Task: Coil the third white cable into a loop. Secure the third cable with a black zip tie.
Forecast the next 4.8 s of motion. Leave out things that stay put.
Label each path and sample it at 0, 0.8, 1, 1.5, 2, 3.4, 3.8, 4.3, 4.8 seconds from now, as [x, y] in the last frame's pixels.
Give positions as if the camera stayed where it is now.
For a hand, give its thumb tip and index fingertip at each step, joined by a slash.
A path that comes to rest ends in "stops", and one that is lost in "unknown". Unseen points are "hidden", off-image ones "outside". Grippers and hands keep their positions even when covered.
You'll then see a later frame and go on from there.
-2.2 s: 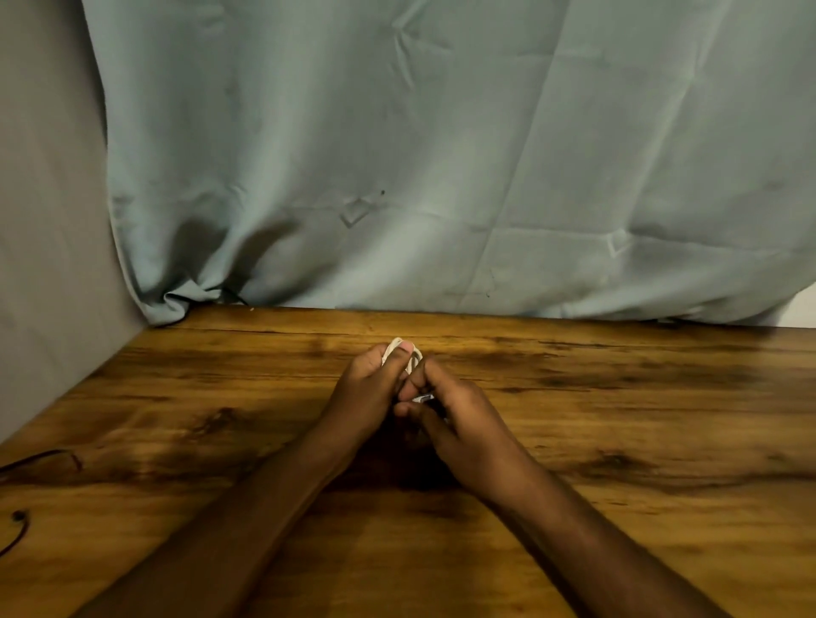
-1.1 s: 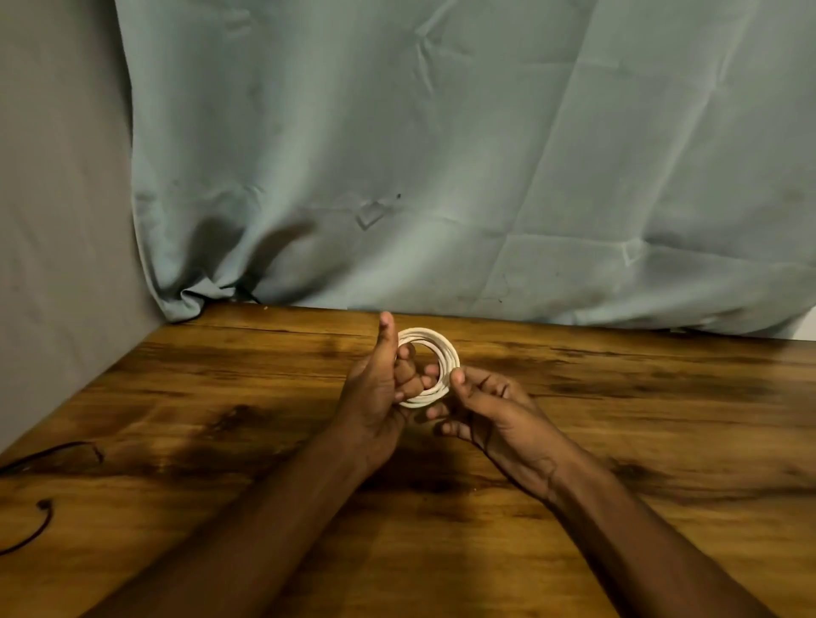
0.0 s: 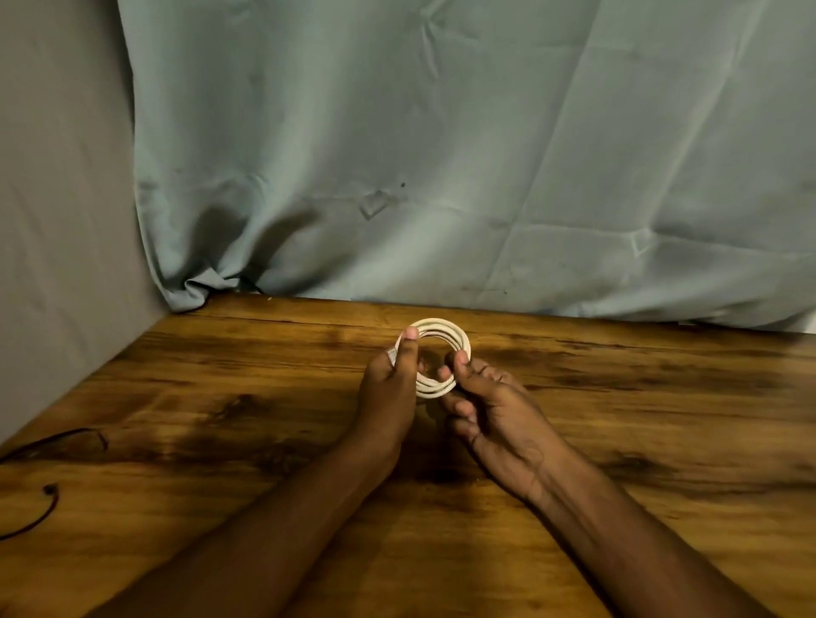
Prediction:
coiled white cable: [432, 358] [424, 374] [417, 375] [419, 374] [466, 353] [455, 359] [452, 359] [455, 359] [437, 359]
black zip tie: [13, 454] [13, 454] [13, 454] [160, 432] [441, 389] [421, 388] [415, 351] [419, 356] [414, 379]
left hand: [410, 327]/[436, 359] [387, 350]/[375, 341] [276, 386]/[277, 376] [170, 415]/[166, 420] [452, 402]/[447, 398] [433, 370]/[423, 351] [409, 355]/[412, 339] [402, 355]/[414, 355] [400, 375]/[406, 384]
right hand: [447, 359]/[444, 367] [438, 366]/[424, 374] [436, 365]/[432, 386] [437, 364]/[434, 385] [479, 349]/[464, 349] [466, 353]/[449, 351] [467, 353]/[451, 354] [470, 351]/[452, 355] [450, 352]/[436, 348]

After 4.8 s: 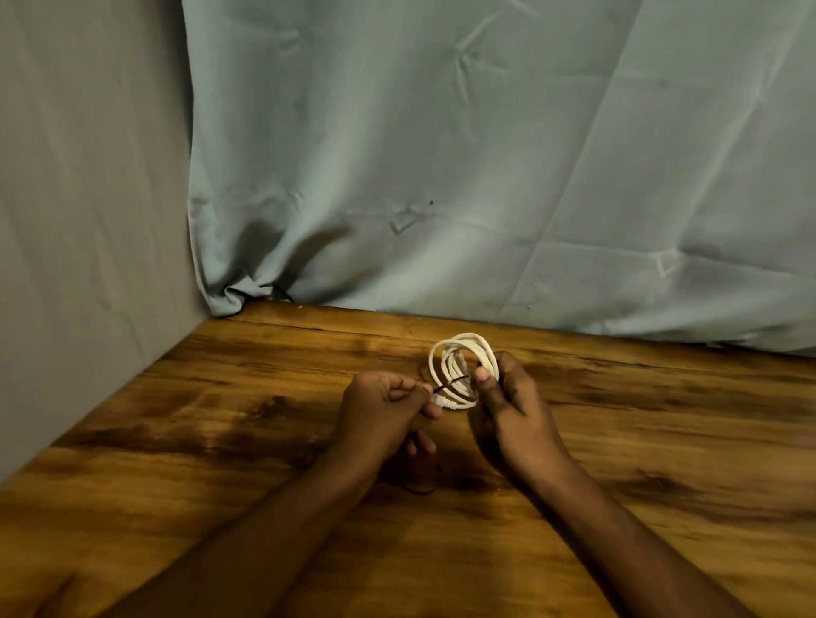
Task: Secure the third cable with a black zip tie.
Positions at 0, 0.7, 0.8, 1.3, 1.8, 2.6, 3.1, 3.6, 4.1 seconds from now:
coiled white cable: [462, 371] [437, 377] [441, 377] [479, 380] [475, 387] [470, 389] [455, 394] [453, 401] [453, 402]
black zip tie: [436, 390] [413, 423] [409, 423] [432, 361] [427, 352] [443, 417] [441, 425] [435, 431] [436, 431]
left hand: [426, 385]/[432, 393] [438, 386]/[445, 380] [444, 385]/[455, 381] [430, 343]/[464, 366] [409, 324]/[427, 331] [424, 359]/[429, 348] [424, 365]/[424, 352] [422, 371]/[428, 367] [430, 375]/[427, 357]
right hand: [474, 364]/[461, 360] [451, 381]/[451, 355] [454, 381]/[452, 362] [488, 365]/[485, 359] [488, 371]/[490, 371] [479, 370]/[480, 371] [466, 373]/[467, 371] [456, 378]/[458, 374] [457, 380]/[462, 376]

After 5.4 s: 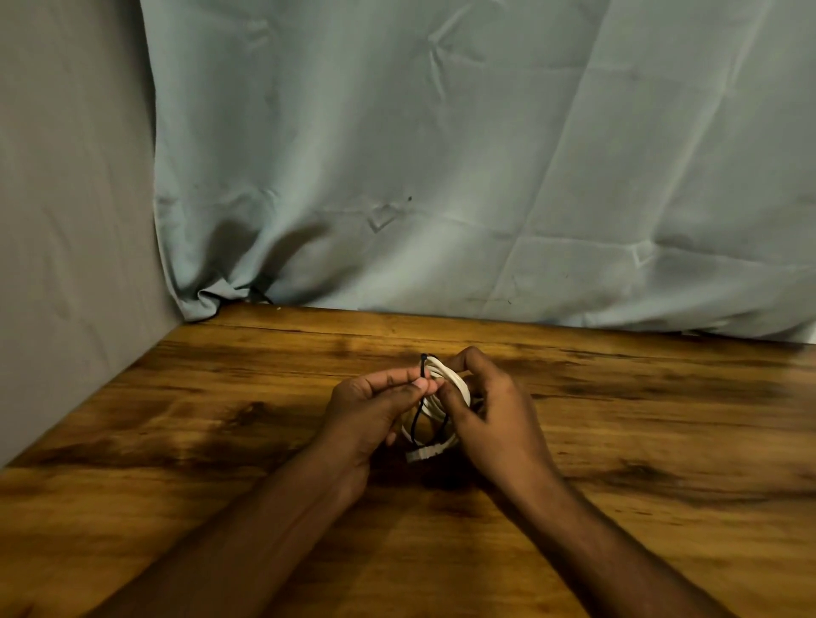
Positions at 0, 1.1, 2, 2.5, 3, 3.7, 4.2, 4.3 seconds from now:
coiled white cable: [436, 405] [433, 410] [427, 412] [421, 419] [427, 418] [435, 405] [455, 419] [462, 428]
black zip tie: [416, 433] [419, 438] [407, 435] [397, 437] [384, 346] [442, 367] [478, 398] [485, 400]
left hand: [429, 382]/[432, 372] [412, 371]/[432, 388] [402, 351]/[401, 354] [407, 362]/[414, 355] [354, 317]/[356, 308] [441, 416]/[439, 365] [468, 389]/[457, 369] [479, 391]/[478, 389]
right hand: [437, 380]/[441, 377] [433, 383]/[437, 379] [432, 381]/[434, 376] [427, 383]/[423, 378] [433, 387]/[420, 382] [444, 378]/[421, 378] [471, 333]/[424, 399] [471, 334]/[443, 400]

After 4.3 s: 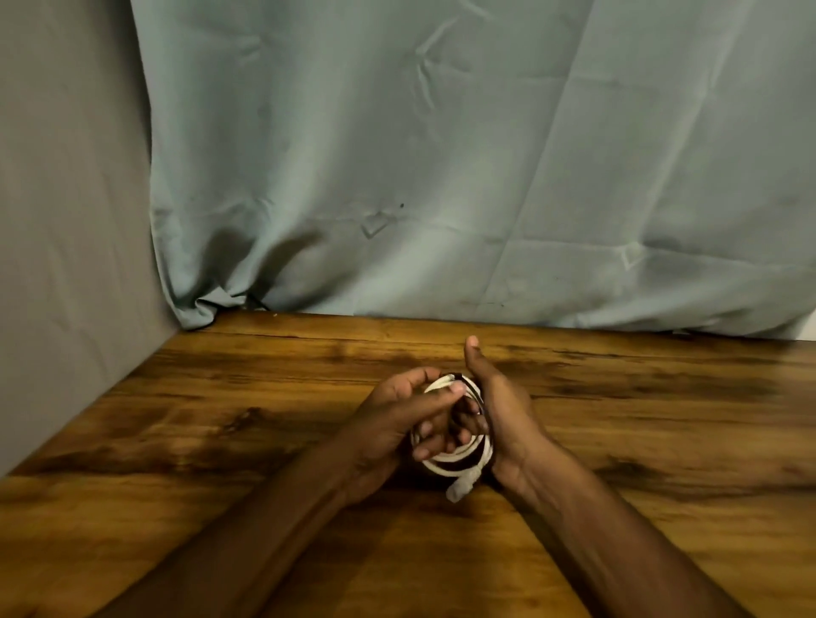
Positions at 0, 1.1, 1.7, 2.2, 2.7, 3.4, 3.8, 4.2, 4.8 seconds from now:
coiled white cable: [453, 429] [423, 427] [420, 422] [404, 432] [451, 448] [432, 442] [394, 426] [400, 407] [413, 411]
black zip tie: [474, 401] [446, 410] [445, 405] [424, 406] [484, 386] [455, 411] [410, 431] [417, 423] [415, 391]
left hand: [468, 393]/[468, 391] [435, 374]/[428, 384] [435, 383]/[417, 368] [412, 366]/[401, 375] [457, 378]/[456, 422] [437, 383]/[455, 395] [400, 362]/[414, 371] [416, 375]/[429, 366] [415, 377]/[427, 361]
right hand: [461, 337]/[435, 402] [423, 407]/[425, 386] [415, 402]/[407, 385] [414, 381]/[416, 368] [486, 343]/[482, 339] [445, 361]/[444, 359] [398, 407]/[384, 396] [397, 424]/[385, 408] [421, 382]/[423, 376]

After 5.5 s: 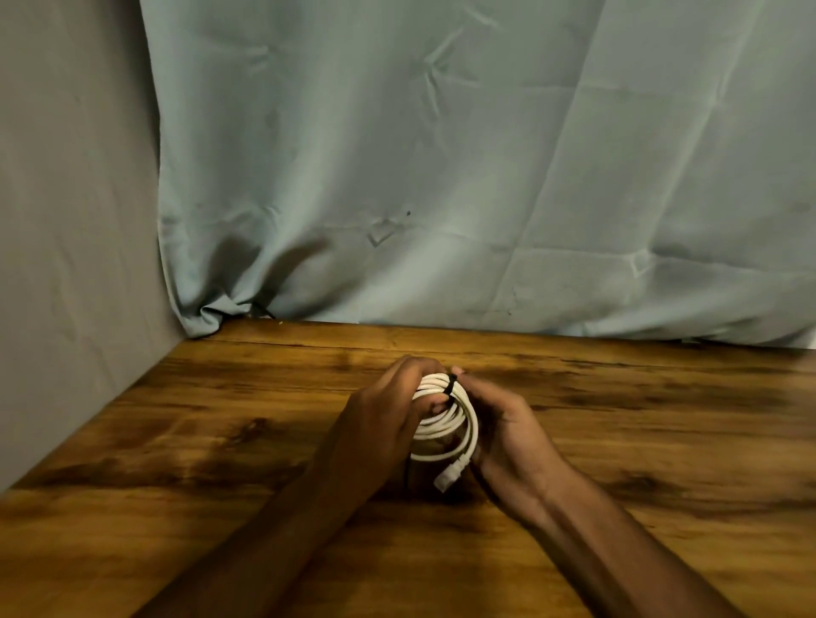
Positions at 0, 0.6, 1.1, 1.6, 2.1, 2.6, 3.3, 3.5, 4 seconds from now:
coiled white cable: [440, 424] [455, 451] [430, 434] [421, 426] [424, 427] [434, 439] [452, 447] [452, 447] [464, 450]
black zip tie: [449, 387] [469, 365] [448, 371] [428, 395] [426, 405] [438, 405] [464, 407] [465, 392] [485, 378]
left hand: [441, 386]/[445, 373] [464, 411]/[461, 409] [428, 394]/[431, 397] [422, 398]/[407, 364] [422, 392]/[433, 375] [432, 397]/[445, 383] [460, 409]/[474, 390] [461, 407]/[471, 398] [472, 400]/[483, 407]
right hand: [450, 373]/[421, 389] [469, 368]/[463, 369] [437, 395]/[436, 394] [420, 416]/[416, 410] [452, 385]/[445, 377] [461, 364]/[420, 396] [457, 394]/[445, 396] [463, 385]/[458, 389] [487, 372]/[483, 378]

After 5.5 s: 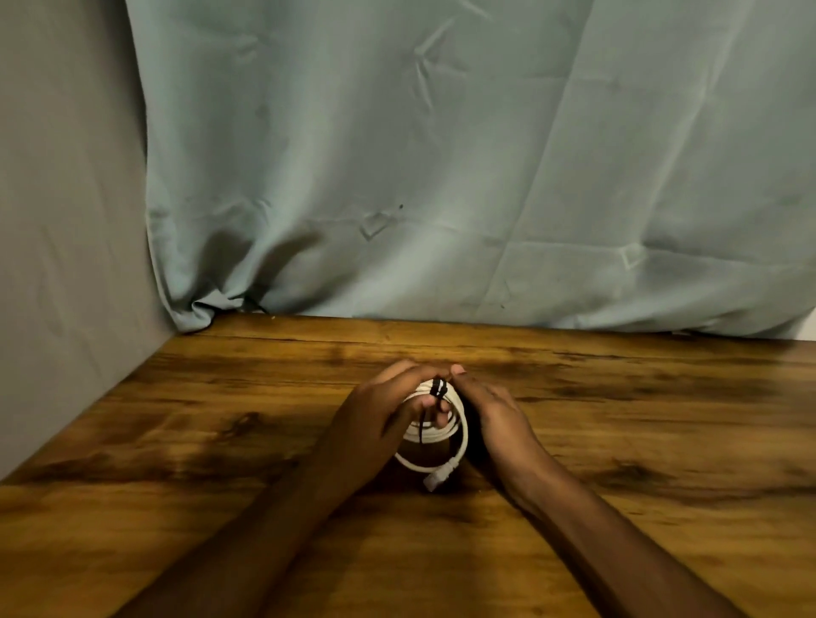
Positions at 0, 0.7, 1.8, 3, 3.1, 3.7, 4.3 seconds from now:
coiled white cable: [430, 427] [435, 428] [422, 445] [421, 431] stops
black zip tie: [436, 391] [449, 392] [448, 394] [447, 396] stops
left hand: [430, 389]/[450, 370] [439, 387]/[447, 370] [440, 403]/[447, 399] [432, 394]/[440, 388] [430, 392]/[439, 388] [434, 392]/[444, 388] [439, 399]/[447, 391]
right hand: [452, 367]/[423, 387] [449, 387]/[423, 385] [473, 359]/[440, 366] [469, 401]/[466, 405] [468, 402]/[464, 406] [460, 394]/[453, 404] [462, 398]/[457, 395]

